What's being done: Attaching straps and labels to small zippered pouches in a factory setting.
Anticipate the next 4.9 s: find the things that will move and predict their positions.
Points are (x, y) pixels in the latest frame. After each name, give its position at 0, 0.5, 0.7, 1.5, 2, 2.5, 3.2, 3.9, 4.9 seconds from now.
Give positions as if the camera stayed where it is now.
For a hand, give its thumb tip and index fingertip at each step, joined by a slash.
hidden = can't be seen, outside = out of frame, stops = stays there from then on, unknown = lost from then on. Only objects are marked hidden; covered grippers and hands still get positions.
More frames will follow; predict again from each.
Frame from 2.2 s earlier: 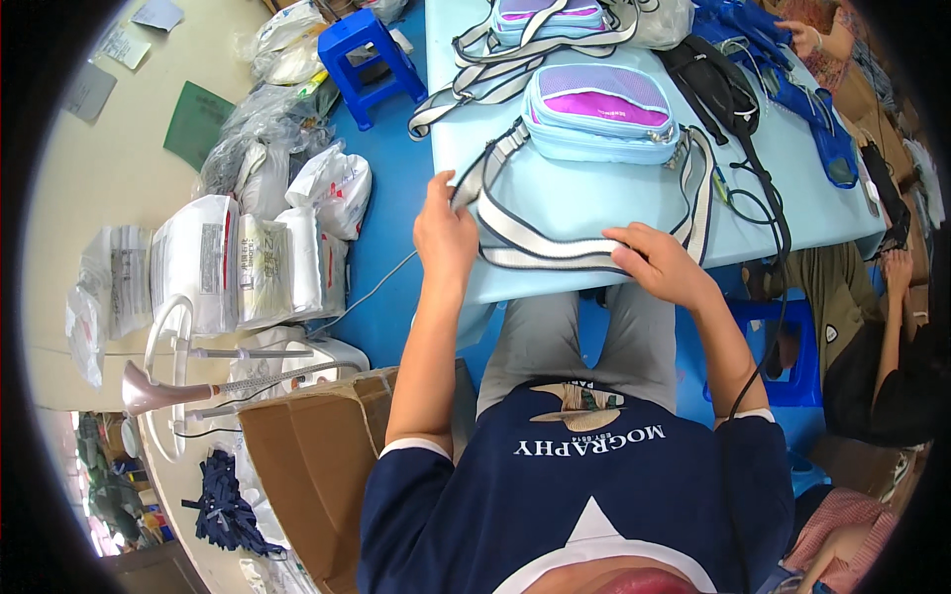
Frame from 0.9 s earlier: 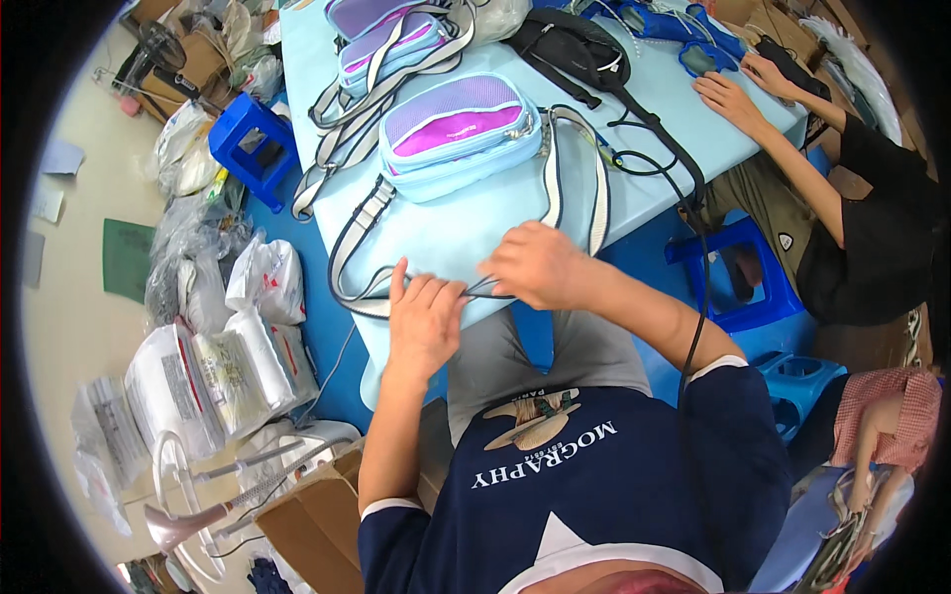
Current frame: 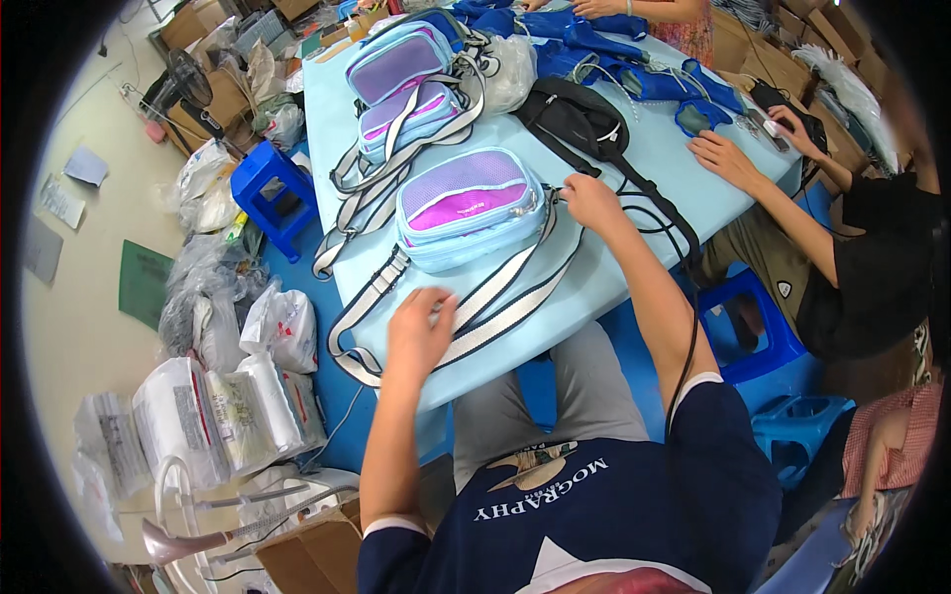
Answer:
white shoulder strap with navy edges: (470, 327) (492, 339) (489, 346) (423, 367) (408, 374) (393, 381) (443, 359) (451, 354) (462, 338)
left hand: (455, 299)/(450, 296) (536, 234)/(531, 240) (526, 222)/(553, 250) (546, 231)/(532, 234) (537, 234)/(530, 228) (535, 224)/(529, 220) (526, 327)/(523, 309) (523, 333)/(517, 322) (452, 378)/(450, 370)
right hand: (568, 193)/(567, 181) (557, 211)/(556, 209) (548, 213)/(543, 227) (550, 227)/(542, 221) (553, 223)/(552, 213) (557, 231)/(548, 228) (583, 224)/(585, 224) (580, 211)/(592, 218) (554, 324)/(554, 313)

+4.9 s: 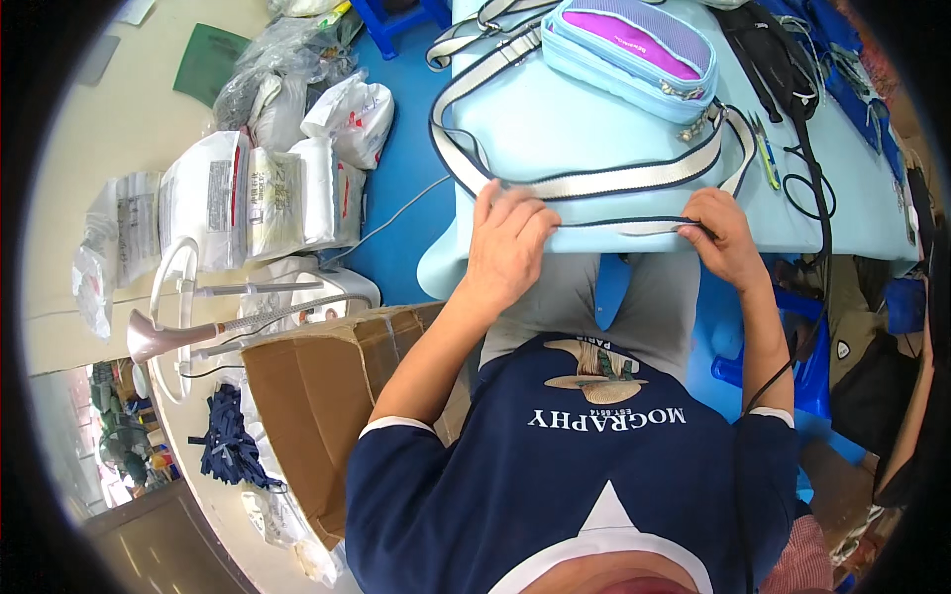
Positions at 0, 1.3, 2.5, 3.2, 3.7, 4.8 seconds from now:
light blue and purple zippered pouch: (630, 55) (646, 45) (643, 59) stops
white shoulder strap with navy edges: (587, 190) (503, 259) (645, 178) (634, 152) (656, 200) (575, 262)
left hand: (556, 229)/(561, 219) (513, 285)/(484, 281) (552, 65)/(536, 55) (556, 90)/(566, 57) (601, 200)/(660, 159) (526, 249)/(537, 241)
right hand: (686, 229)/(693, 219) (697, 54)/(730, 63) (666, 196)/(665, 155) (623, 154)/(629, 154) (659, 231)/(668, 180) (630, 256)/(634, 215)

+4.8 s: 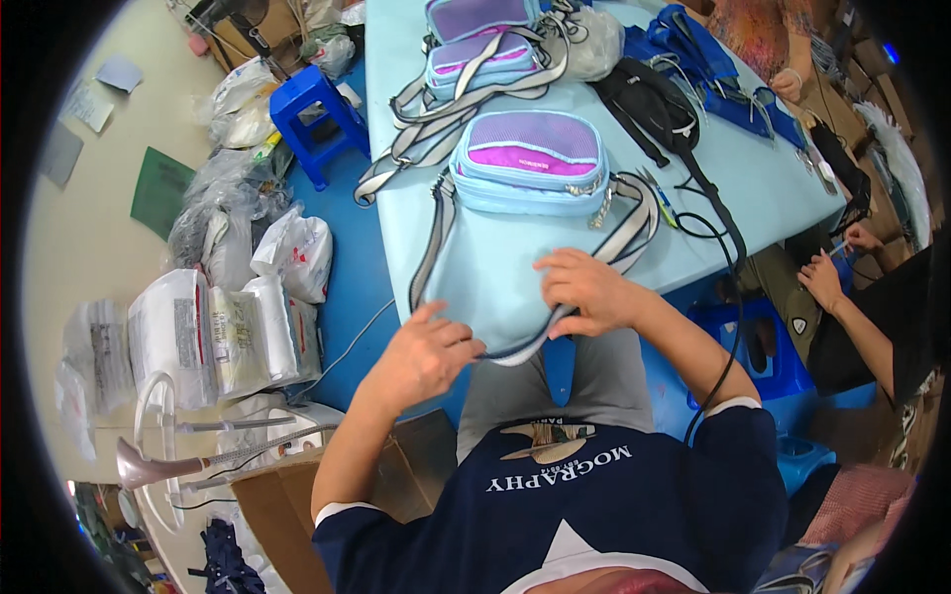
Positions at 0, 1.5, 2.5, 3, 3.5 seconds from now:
white shoulder strap with navy edges: (513, 353) (520, 255) (570, 255) (548, 267) (528, 251)
left hand: (468, 354)/(475, 344) (513, 316)/(505, 303) (564, 222)/(553, 222) (546, 308)/(539, 290) (479, 280)/(480, 265)
right hand: (559, 334)/(554, 299) (529, 233)/(524, 218) (539, 315)/(523, 304) (576, 237)/(574, 223) (598, 234)/(593, 225)

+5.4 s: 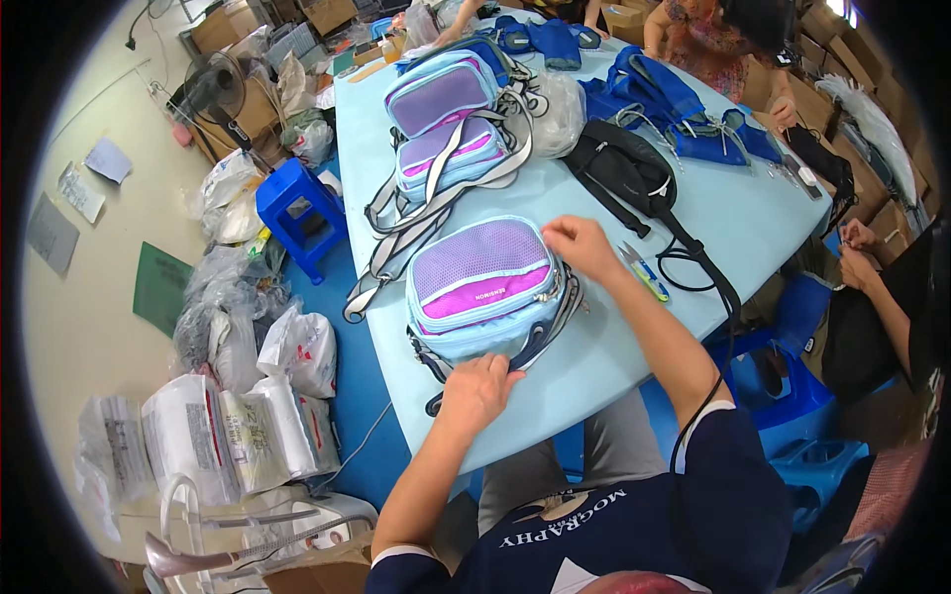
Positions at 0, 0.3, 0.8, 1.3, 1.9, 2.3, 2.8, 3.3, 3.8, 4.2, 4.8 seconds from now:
white paper band: hidden hidden hidden hidden hidden (535, 147) (545, 163) (560, 309) (564, 388) (550, 372) (525, 385)
left hand: (522, 375)/(501, 370) (525, 381)/(505, 373) (527, 381)/(507, 373) (525, 385)/(506, 377) (516, 384)/(498, 373) (514, 379)/(495, 373) (513, 374)/(497, 366) (520, 365)/(504, 357) (505, 345)/(496, 341) (506, 332)/(511, 341) (512, 351)/(508, 342)
right hand: (547, 244)/(543, 240) (551, 171)/(554, 162) (540, 167)/(539, 168) (540, 140)/(549, 140) (550, 132)/(554, 136) (540, 136)/(544, 147) (549, 169)/(543, 170) (578, 334)/(571, 330) (587, 415)/(577, 400) (565, 397)/(560, 381) (539, 400)/(536, 390)

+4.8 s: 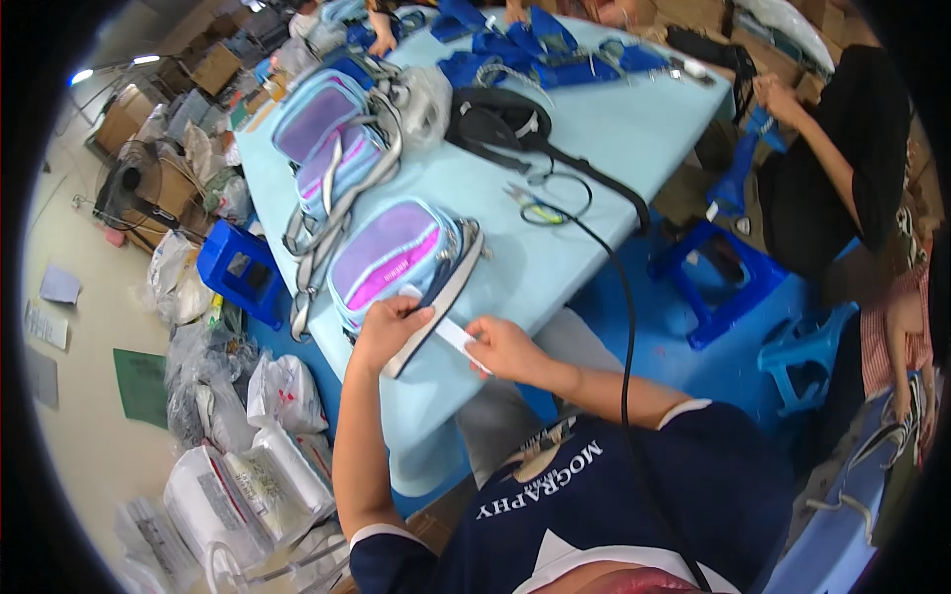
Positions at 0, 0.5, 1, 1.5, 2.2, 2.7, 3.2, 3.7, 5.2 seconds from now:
white paper band: (456, 337) (456, 326) (478, 330) (478, 332) (477, 342) (473, 343) (457, 333) (446, 318) (432, 296)
left hand: (432, 310)/(429, 304) (434, 304)/(422, 293) (443, 285)/(434, 279) (472, 335)/(478, 320) (470, 341)/(474, 337) (464, 349)/(476, 341) (414, 298)/(404, 283) (424, 291)/(418, 290) (427, 298)/(426, 293)
right hand: (472, 346)/(469, 339) (482, 342)/(492, 332) (493, 342)/(506, 329) (492, 342)/(503, 332) (500, 356)/(499, 355) (516, 361)/(494, 359) (501, 360)/(490, 360) (462, 324)/(460, 329) (436, 293)/(442, 299)

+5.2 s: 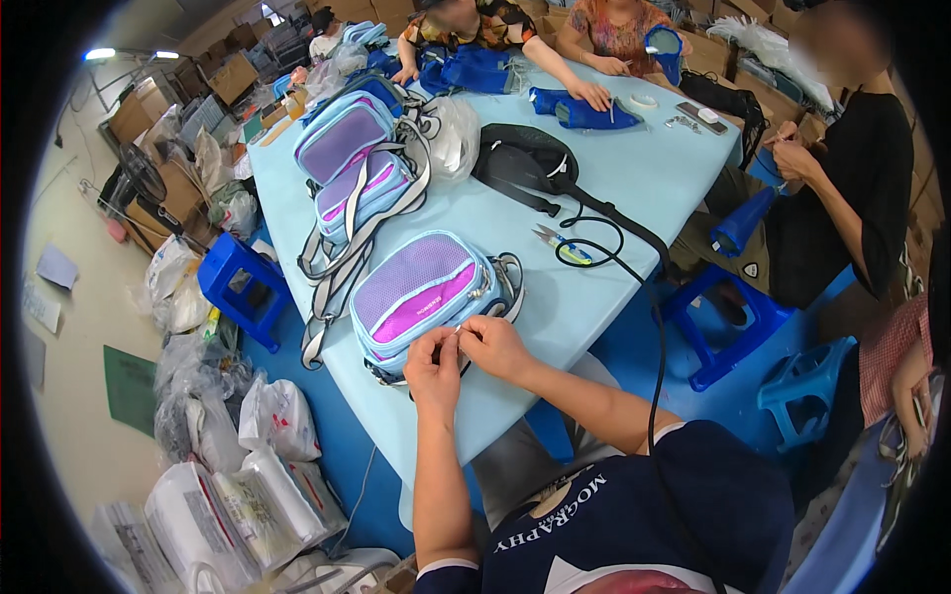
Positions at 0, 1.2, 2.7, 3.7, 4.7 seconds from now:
right hand: (463, 333)/(467, 339) (459, 335)/(462, 337) (450, 341)/(451, 346) (463, 358)/(469, 342) (457, 335)/(462, 336)

